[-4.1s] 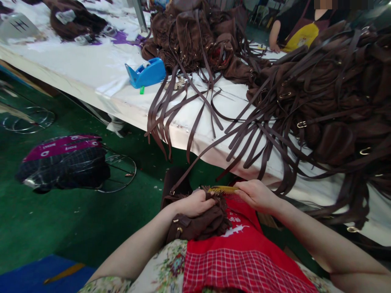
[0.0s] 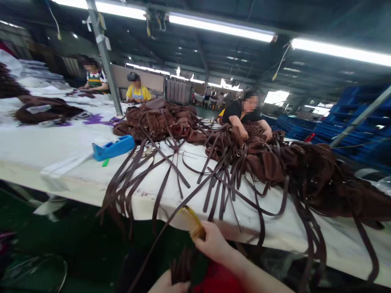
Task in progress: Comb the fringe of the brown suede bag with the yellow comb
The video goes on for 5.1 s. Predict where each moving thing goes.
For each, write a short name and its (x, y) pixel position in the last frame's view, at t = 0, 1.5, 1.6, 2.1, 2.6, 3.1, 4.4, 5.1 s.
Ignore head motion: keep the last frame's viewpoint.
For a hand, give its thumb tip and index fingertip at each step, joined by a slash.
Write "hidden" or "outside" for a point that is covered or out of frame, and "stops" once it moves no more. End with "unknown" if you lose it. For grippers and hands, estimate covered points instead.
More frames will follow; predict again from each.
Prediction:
yellow comb: (194, 225) (164, 253) (163, 249) (159, 284) (171, 258) (192, 246) (171, 275) (177, 258)
brown suede fringed bag: (182, 273) outside outside outside outside outside stops
left hand: (190, 279)/(196, 263) outside outside outside (164, 284)/outside (167, 282)/outside stops
right hand: (195, 240)/(194, 237) (166, 277)/(171, 278) (164, 275)/(170, 277) (173, 280)/(170, 279) (180, 260)/(185, 261) (193, 246)/(199, 252) (184, 277)/(186, 279) (183, 264)/(188, 264)

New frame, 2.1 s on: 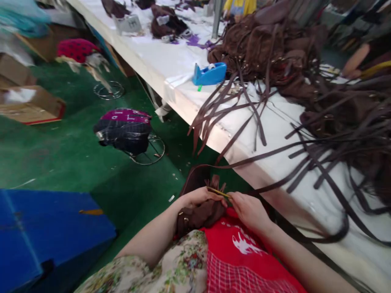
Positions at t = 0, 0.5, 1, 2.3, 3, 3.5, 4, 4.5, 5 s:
yellow comb: (220, 194) (226, 185) (242, 190) (225, 194) (230, 188) (242, 189) (240, 192) (239, 189) (249, 182)
brown suede fringed bag: (200, 214) (206, 214) (208, 216) (209, 215) (207, 214) (205, 212) (204, 212) (197, 205) (207, 182)
left hand: (221, 200)/(224, 205) (229, 197)/(225, 209) (231, 198)/(227, 211) (232, 199)/(230, 211) (228, 198)/(227, 210) (222, 194)/(222, 204) (222, 199)/(220, 208) (210, 186)/(210, 196) (215, 209)/(219, 209)
right hand: (231, 199)/(227, 197) (233, 192)/(235, 195) (244, 191)/(246, 197) (235, 203)/(234, 204) (234, 195)/(236, 198) (247, 195)/(247, 202) (245, 195)/(246, 199) (244, 196)/(244, 200) (240, 192)/(242, 191)

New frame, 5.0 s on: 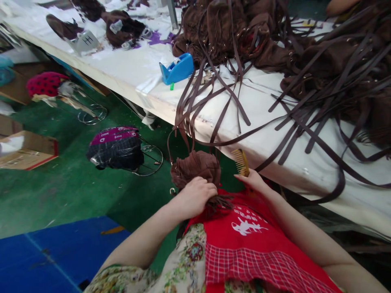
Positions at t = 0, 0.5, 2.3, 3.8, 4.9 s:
yellow comb: (242, 165) (220, 164) (228, 168) (220, 179) (238, 173)
brown suede fringed bag: (197, 177) (200, 185) (210, 205) hidden (206, 210)
left hand: (209, 200)/(214, 199) (208, 207)/(211, 209) (215, 172)/(223, 191) unknown
right hand: (234, 177)/(238, 175) (217, 174)/(217, 170) (234, 188)/(234, 185) (226, 184)/(229, 184) (239, 173)/(235, 182)

